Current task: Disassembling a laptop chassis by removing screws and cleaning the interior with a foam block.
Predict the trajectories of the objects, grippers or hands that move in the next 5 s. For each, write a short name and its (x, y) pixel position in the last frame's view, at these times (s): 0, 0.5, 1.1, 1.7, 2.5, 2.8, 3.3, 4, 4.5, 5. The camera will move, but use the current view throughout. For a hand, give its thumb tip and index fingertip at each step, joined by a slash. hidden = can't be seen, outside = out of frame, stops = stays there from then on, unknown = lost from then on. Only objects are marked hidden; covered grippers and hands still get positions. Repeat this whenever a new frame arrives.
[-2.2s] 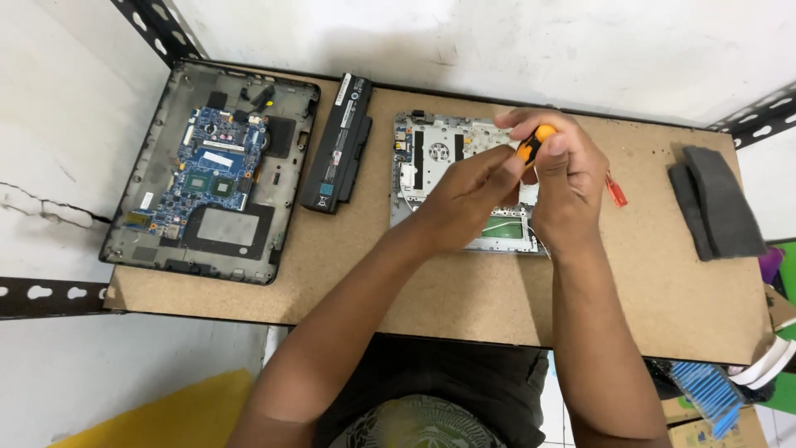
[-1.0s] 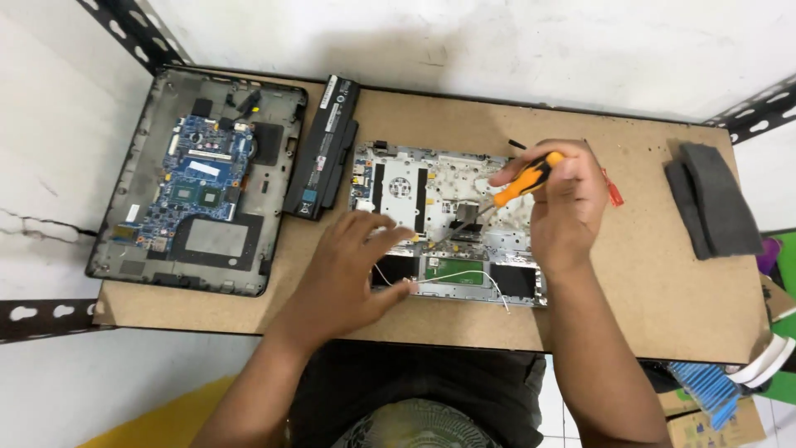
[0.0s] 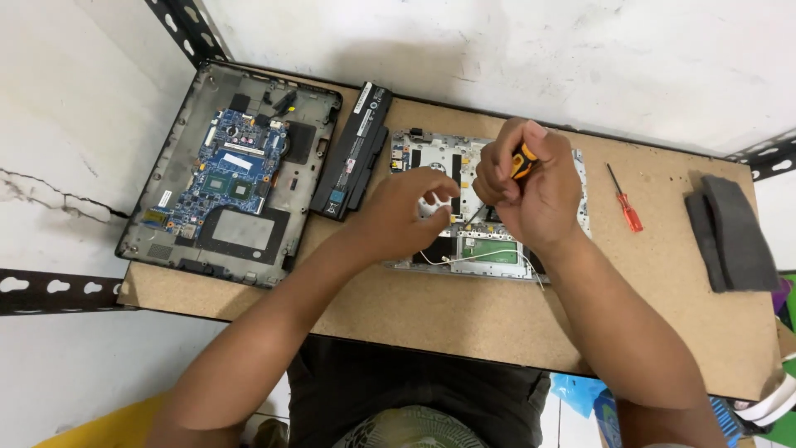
orange and black screwdriver: (514, 172) (522, 165) (514, 172) (511, 177) (502, 177) (500, 176) (485, 178) (490, 182) (501, 179) (507, 178)
left hand: (448, 213)/(459, 196) (461, 214)/(469, 201) (462, 228)/(474, 212) (464, 227)/(474, 214) (472, 208)/(468, 228) (473, 212)/(458, 228) (474, 211)/(469, 220) stops
right hand: (535, 122)/(507, 173) (549, 117)/(520, 161) (526, 126)/(505, 172) (521, 127)/(500, 179) (497, 144)/(494, 184) (498, 145)/(495, 183) (480, 135)/(494, 145) (499, 139)/(476, 152) (489, 167)/(505, 141) (498, 163)/(516, 123)

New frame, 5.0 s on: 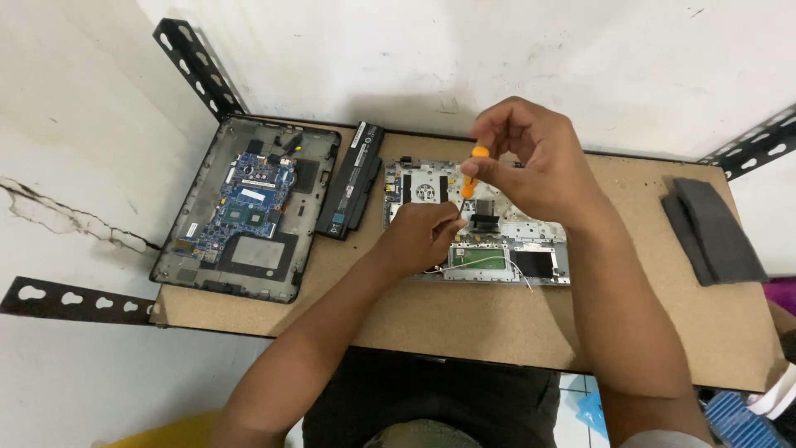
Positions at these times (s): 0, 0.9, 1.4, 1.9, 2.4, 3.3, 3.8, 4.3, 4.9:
orange and black screwdriver: (471, 180) (481, 169) (476, 177) (480, 171) (479, 178) (481, 187) (485, 185) (480, 187) (490, 191)
left hand: (459, 220)/(456, 228) (463, 225)/(454, 235) (466, 228)/(452, 236) (461, 233)/(455, 235) (447, 240)/(449, 238) (447, 238)/(448, 238) (446, 240)/(446, 241) (438, 239)/(441, 240) (450, 239)/(446, 242)
right hand: (462, 169)/(473, 135) (465, 152)/(492, 143) (462, 166)/(480, 153) (458, 185)/(457, 167) (477, 193)/(447, 154) (467, 200)/(488, 171) (473, 196)/(482, 170) (469, 197)/(472, 170) (475, 205)/(477, 177)

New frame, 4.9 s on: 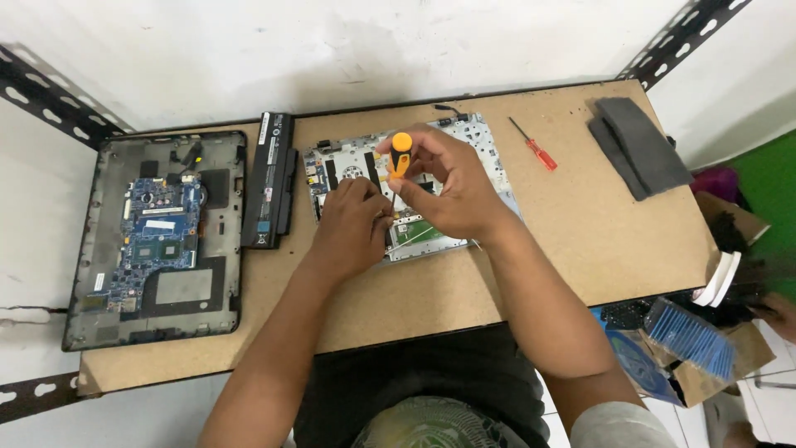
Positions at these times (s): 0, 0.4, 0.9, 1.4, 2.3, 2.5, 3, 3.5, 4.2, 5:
orange and black screwdriver: (399, 164) (399, 155) (402, 152) (395, 160) (392, 159) (401, 159) (396, 156) (401, 166) (407, 149) (449, 127)
right hand: (387, 184)/(382, 152) (400, 174)/(397, 99) (392, 166)/(400, 106) (384, 176)/(385, 117) (385, 175)/(381, 112) (393, 176)/(395, 110) (396, 171)/(390, 112) (394, 180)/(379, 129) (405, 170)/(403, 103) (438, 135)/(465, 78)

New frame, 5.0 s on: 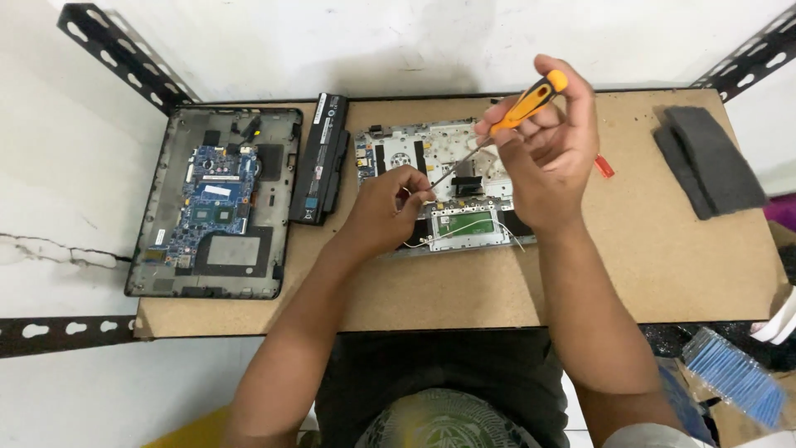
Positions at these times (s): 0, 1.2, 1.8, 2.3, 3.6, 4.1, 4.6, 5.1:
orange and black screwdriver: (512, 117) (537, 102) (532, 103) (533, 101) (414, 88) (459, 82) (433, 105) (419, 114)
silver laptop chassis: (456, 187) (456, 187) (456, 187) (456, 187) (456, 187) (468, 186) (499, 202) (490, 205)
left hand: (430, 194)/(427, 200) (257, 213)/(266, 202) (311, 231)/(318, 218) (328, 240)/(330, 234) (354, 184)/(363, 138) (377, 135)/(379, 106) (397, 156)/(401, 135) (402, 170)/(410, 169)
right hand: (499, 125)/(537, 67) (529, 105)/(568, 61) (523, 106)/(559, 63) (522, 109)/(555, 64) (393, 95)/(419, 83) (439, 84)/(464, 78) (416, 125)/(426, 97) (406, 134)/(413, 100)

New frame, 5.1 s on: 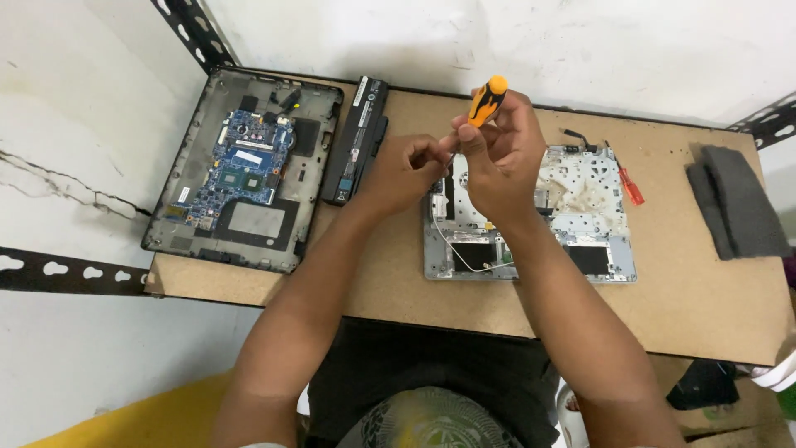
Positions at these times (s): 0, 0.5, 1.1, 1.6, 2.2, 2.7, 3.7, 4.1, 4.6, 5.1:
orange and black screwdriver: (481, 109) (452, 117) (450, 109) (443, 106) (451, 105) (444, 111) (458, 127) (455, 126) (455, 124) (456, 120)
left hand: (441, 165)/(450, 165) (454, 156)/(439, 174) (443, 151)/(444, 141) (444, 156)/(420, 169) (455, 151)/(432, 168) (455, 149)/(435, 154) (465, 148)/(475, 145) (463, 142)/(470, 152) (469, 144)/(453, 167) (468, 136)/(457, 145)
right hand: (465, 128)/(477, 95) (436, 130)/(451, 82) (434, 111)/(450, 78) (434, 106)/(435, 72) (442, 98)/(444, 71) (443, 106)/(435, 77) (472, 98)/(446, 103) (466, 95)/(443, 100) (470, 88)/(435, 94) (473, 78)/(477, 93)

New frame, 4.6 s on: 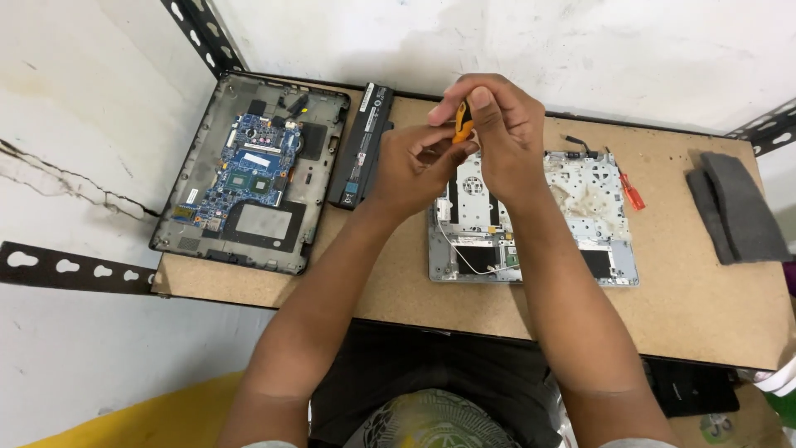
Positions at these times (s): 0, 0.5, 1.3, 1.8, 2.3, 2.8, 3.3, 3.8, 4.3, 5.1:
orange and black screwdriver: (463, 127) (463, 123) (468, 125) (468, 118) (464, 121) (459, 113) (461, 120) (460, 114) (465, 109) (490, 120)
left hand: (475, 147)/(459, 170) (475, 139)/(463, 148) (475, 137)/(469, 139) (468, 136)/(482, 123) (474, 136)/(455, 150) (473, 135)/(457, 140) (476, 137)/(459, 143) (468, 137)/(475, 138) (462, 134)/(461, 120) (433, 150)/(445, 142)
right hand: (478, 92)/(444, 98) (481, 83)/(484, 97) (473, 88)/(479, 100) (479, 75)/(459, 97) (463, 74)/(445, 111) (463, 71)/(460, 82) (458, 83)/(453, 87) (474, 79)/(447, 83) (466, 86)/(480, 68) (459, 143)/(474, 100)

